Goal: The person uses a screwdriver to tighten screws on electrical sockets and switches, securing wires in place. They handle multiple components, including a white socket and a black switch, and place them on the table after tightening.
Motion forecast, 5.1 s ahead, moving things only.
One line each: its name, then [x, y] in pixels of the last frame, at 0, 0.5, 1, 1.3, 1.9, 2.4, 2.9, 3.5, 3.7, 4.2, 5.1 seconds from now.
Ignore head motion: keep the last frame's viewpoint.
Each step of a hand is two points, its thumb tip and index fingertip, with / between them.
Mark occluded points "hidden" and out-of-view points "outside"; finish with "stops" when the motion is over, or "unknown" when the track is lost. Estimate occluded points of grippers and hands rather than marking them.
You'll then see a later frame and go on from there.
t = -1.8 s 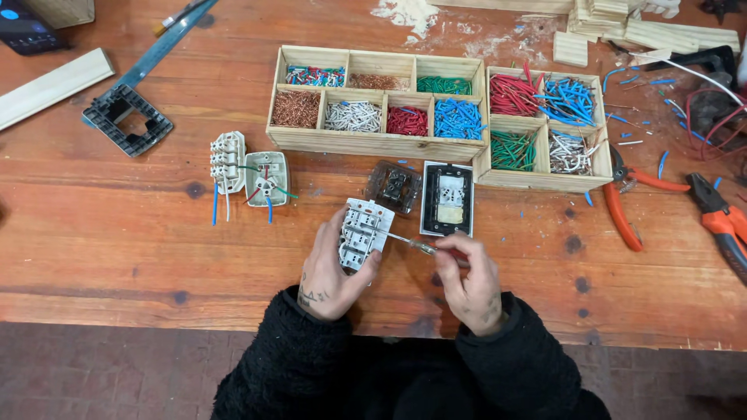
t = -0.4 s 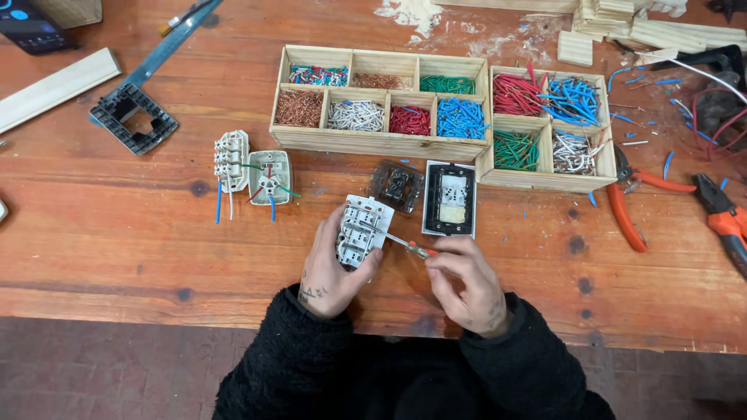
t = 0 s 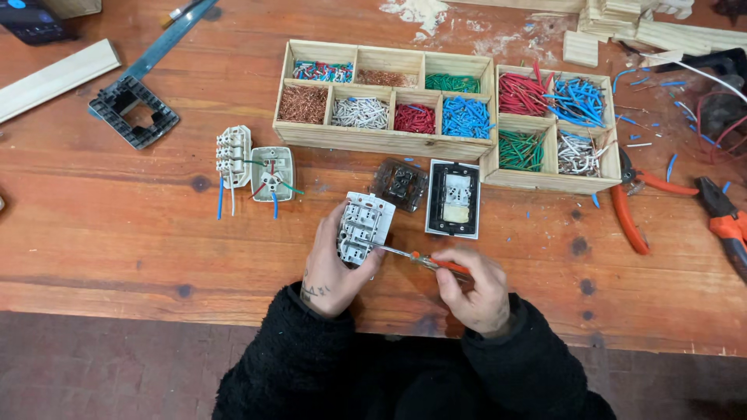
left hand: [383, 250]/[347, 198] [383, 252]/[347, 196] [385, 252]/[347, 197] [386, 253]/[350, 199] [385, 253]/[347, 197] [386, 252]/[347, 196] [386, 251]/[346, 196] [390, 254]/[348, 196] [389, 259]/[345, 193] [388, 257]/[340, 192] [379, 255]/[334, 189]
right hand: [439, 269]/[435, 253] [438, 262]/[427, 251] [447, 252]/[441, 245] [430, 262]/[436, 254] [430, 265]/[434, 241] [422, 270]/[431, 246] [437, 269]/[447, 232] [443, 259]/[437, 244] [438, 269]/[434, 264] [445, 264]/[440, 254] [437, 268]/[436, 255]

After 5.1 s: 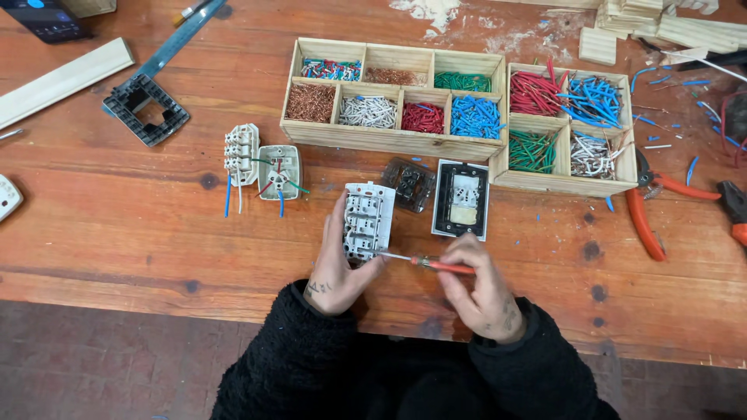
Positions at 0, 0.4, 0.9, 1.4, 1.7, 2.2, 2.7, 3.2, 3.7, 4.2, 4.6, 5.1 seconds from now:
white triple socket module: [366, 222] [368, 222] [376, 236] [380, 243] [381, 239] [390, 245] [388, 237] stops
orange-handled screwdriver: [427, 262] [435, 255] [462, 240] [498, 219] [499, 217] [502, 238] [549, 201] [596, 163] [643, 126] [626, 161] [697, 148] [692, 141]
left hand: [384, 256]/[341, 188] [388, 256]/[342, 188] [387, 266]/[365, 198] [385, 274]/[377, 207] [388, 279]/[379, 209] [392, 281]/[390, 215] [390, 269]/[373, 208] stops
right hand: [443, 270]/[442, 257] [452, 265]/[460, 247] [392, 243]/[371, 223] [382, 246]/[376, 241] [382, 259]/[390, 260] [392, 267]/[403, 266] [609, 128]/[618, 133] [645, 136]/[633, 117] [678, 104]/[686, 99] [619, 163]/[634, 162] [681, 139]/[716, 148] [727, 130]/[722, 114]

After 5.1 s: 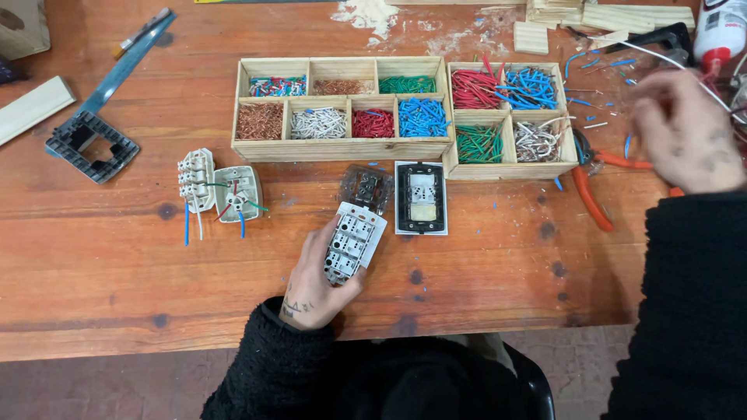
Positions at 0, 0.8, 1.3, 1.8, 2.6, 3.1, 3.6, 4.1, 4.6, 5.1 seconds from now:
white triple socket module: [354, 243] [353, 244] [353, 243] [354, 243] [355, 242] [354, 243] [343, 241] [333, 233] [319, 231] [322, 231]
orange-handled screwdriver: [616, 117] [617, 110] [597, 110] [596, 114] hidden hidden hidden [418, 253] [404, 247] [401, 251]
white wire piece: [558, 120] [558, 120] [558, 120] [561, 122] [580, 76] hidden hidden hidden hidden hidden
left hand: [361, 271]/[336, 215] [362, 272]/[336, 217] [361, 273]/[337, 216] [361, 273]/[337, 217] [362, 272]/[337, 217] [360, 273]/[337, 217] [352, 269]/[328, 216] [355, 260]/[304, 208] [349, 257]/[286, 211] [349, 260]/[289, 212]
right hand: [644, 104]/[638, 90] [603, 113]/[605, 112] [576, 119]/[582, 108] [583, 125]/[580, 112] [612, 70]/[624, 70] [511, 116]/[537, 113] [527, 188]/[530, 173] [450, 252]/[446, 245] [435, 240]/[421, 236] [426, 254]/[416, 239]

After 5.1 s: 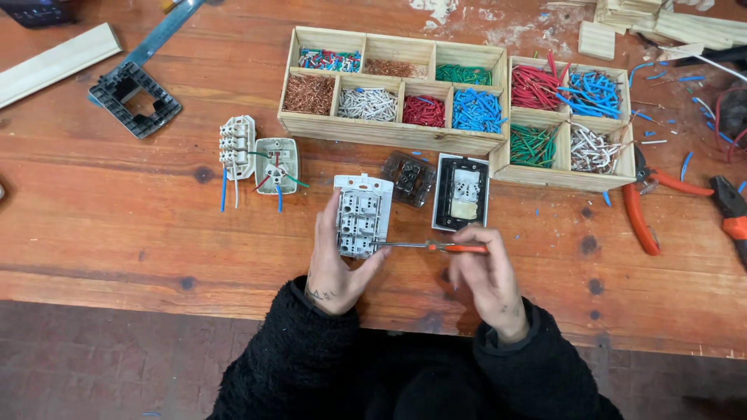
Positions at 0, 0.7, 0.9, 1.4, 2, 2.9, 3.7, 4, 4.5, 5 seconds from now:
white triple socket module: [362, 216] [369, 218] [374, 220] [375, 220] [377, 220] [378, 222] [382, 223] [383, 223] [338, 207] [348, 191]
orange-handled screwdriver: [439, 246] [460, 260] [456, 246] [455, 245] [456, 244] [464, 244] [451, 235] [454, 241] [478, 252] [481, 260]
left hand: [384, 248]/[332, 192] [388, 250]/[341, 189] [392, 252]/[346, 189] [392, 252]/[348, 189] [394, 254]/[352, 189] [393, 254]/[356, 191] [399, 258]/[356, 193] [400, 259]/[359, 191] [352, 228]/[317, 189] [361, 221]/[339, 189]
right hand: [467, 253]/[455, 236] [494, 261]/[491, 254] [496, 256]/[489, 250] [496, 252]/[486, 248] [481, 257]/[480, 246] [507, 252]/[506, 245] [478, 251]/[482, 239] [479, 251]/[477, 239] [519, 252]/[524, 247] [522, 254]/[526, 247]

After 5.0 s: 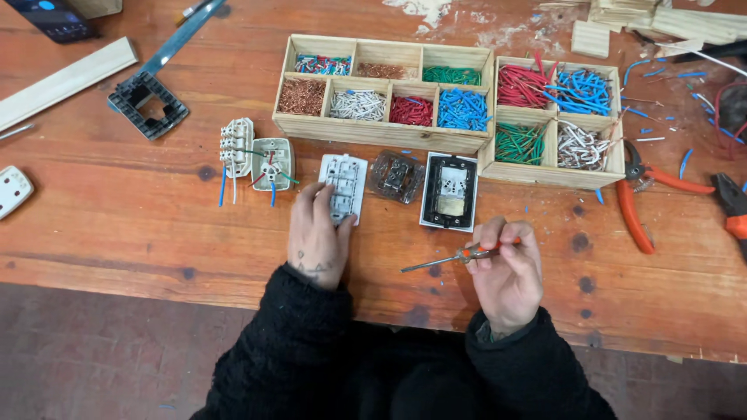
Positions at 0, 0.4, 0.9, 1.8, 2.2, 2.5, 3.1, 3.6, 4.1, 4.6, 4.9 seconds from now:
white triple socket module: [342, 189] [345, 173] stops
orange-handled screwdriver: [465, 254] [477, 235] [480, 240] [475, 245] [482, 255] [491, 255] hidden hidden hidden hidden hidden
cream socket box with colored wires: [272, 163] [272, 163] [272, 163] [272, 163] [265, 161] [273, 168] [391, 247] [392, 245] [384, 253] [395, 260] [399, 262]
short green wire piece: hidden hidden hidden hidden hidden hidden hidden hidden [397, 231] [412, 242] [415, 244]
left hand: [354, 218]/[331, 187] [380, 202]/[377, 178] [398, 185]/[403, 167] [293, 188]/[234, 149] [286, 179]/[222, 145] [291, 188]/[231, 160] [390, 277]/[366, 228] [392, 274]/[371, 225] [404, 276]/[372, 226] [403, 286]/[388, 236] [408, 289]/[393, 238]
right hand: [504, 249]/[509, 242] [516, 242]/[521, 234] [519, 242]/[525, 233] [518, 237]/[520, 228] [517, 233]/[518, 222] [531, 222]/[522, 211] [419, 260]/[404, 250] [417, 242]/[411, 236] [514, 192]/[523, 181] [536, 85]/[542, 76] [553, 102]/[556, 92]

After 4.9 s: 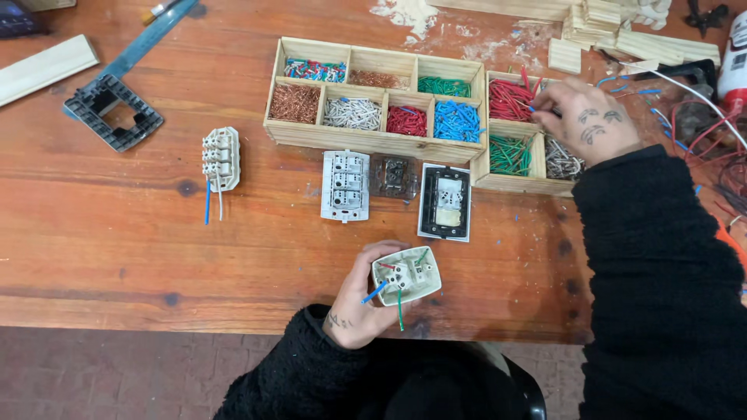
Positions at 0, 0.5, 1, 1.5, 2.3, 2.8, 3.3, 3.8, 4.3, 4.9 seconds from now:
short green wire piece: [421, 257] [422, 256] [423, 256] [422, 255] [423, 256] [423, 254] [420, 256] [416, 255] [537, 181] hidden
left hand: [417, 302]/[399, 251] [417, 301]/[399, 250] [417, 301]/[399, 250] [416, 301]/[398, 250] [416, 302]/[399, 250] [417, 302]/[399, 250] [409, 298]/[397, 248] [414, 291]/[392, 246] [416, 290]/[392, 245] [396, 291]/[385, 245]
right hand: [538, 115]/[540, 106] [570, 112]/[575, 102] [582, 105]/[577, 92] [554, 112]/[554, 101] [571, 82]/[584, 80] [607, 109]/[613, 106] [551, 162]/[544, 148] [421, 261]/[415, 252] [523, 189]/[523, 185] [401, 336]/[408, 285]

